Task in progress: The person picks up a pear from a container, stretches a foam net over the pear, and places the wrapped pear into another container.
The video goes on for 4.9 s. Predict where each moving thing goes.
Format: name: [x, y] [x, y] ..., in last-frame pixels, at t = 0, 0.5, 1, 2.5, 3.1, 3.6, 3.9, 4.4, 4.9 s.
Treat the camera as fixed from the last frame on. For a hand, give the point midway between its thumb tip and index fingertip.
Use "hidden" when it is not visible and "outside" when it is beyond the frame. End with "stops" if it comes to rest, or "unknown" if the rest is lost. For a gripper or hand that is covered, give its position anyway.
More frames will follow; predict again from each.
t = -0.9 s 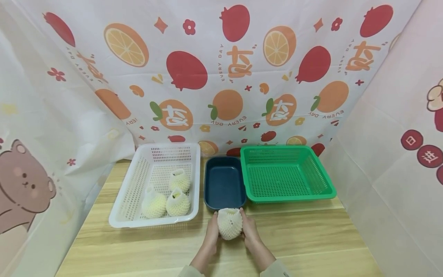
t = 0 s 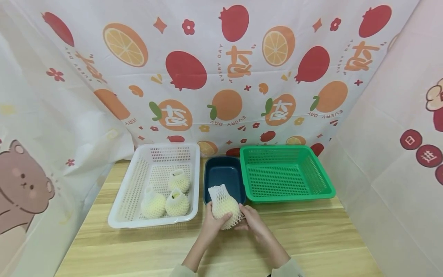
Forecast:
yellow pear in white foam net: [226, 209] [230, 211] [231, 210] [225, 197] [225, 202] [229, 206] [227, 203] [229, 198] [233, 197]
left hand: [213, 207] [219, 213] [219, 212] [213, 195] [213, 203] [217, 208] [214, 203] [208, 197] [214, 196]
right hand: [227, 209] [228, 198] [226, 211] [221, 204] [228, 192] [226, 199] [225, 190] [222, 195] [229, 192]

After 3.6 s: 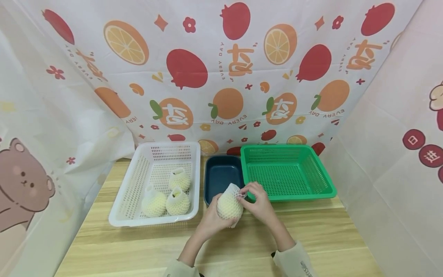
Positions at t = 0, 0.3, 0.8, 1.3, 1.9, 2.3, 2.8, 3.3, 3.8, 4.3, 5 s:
yellow pear in white foam net: [230, 205] [228, 203] [229, 197] [234, 196] [230, 197] [232, 197] [229, 198] [229, 198] [222, 199] [197, 187] [168, 179]
left hand: [218, 207] [215, 202] [209, 196] [215, 195] [211, 195] [210, 196] [213, 196] [208, 197] [206, 198] [182, 185] [152, 178]
right hand: [226, 198] [226, 189] [223, 194] [229, 191] [227, 194] [226, 196] [224, 196] [223, 195] [221, 193] [193, 210] [181, 211]

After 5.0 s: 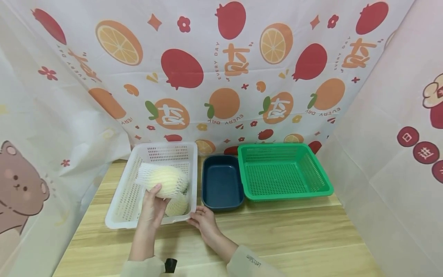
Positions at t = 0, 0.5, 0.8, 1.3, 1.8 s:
yellow pear in white foam net: [165, 181] [145, 170] [134, 157] [147, 166] hidden
left hand: [148, 179] [129, 168] [122, 154] [134, 163] unknown

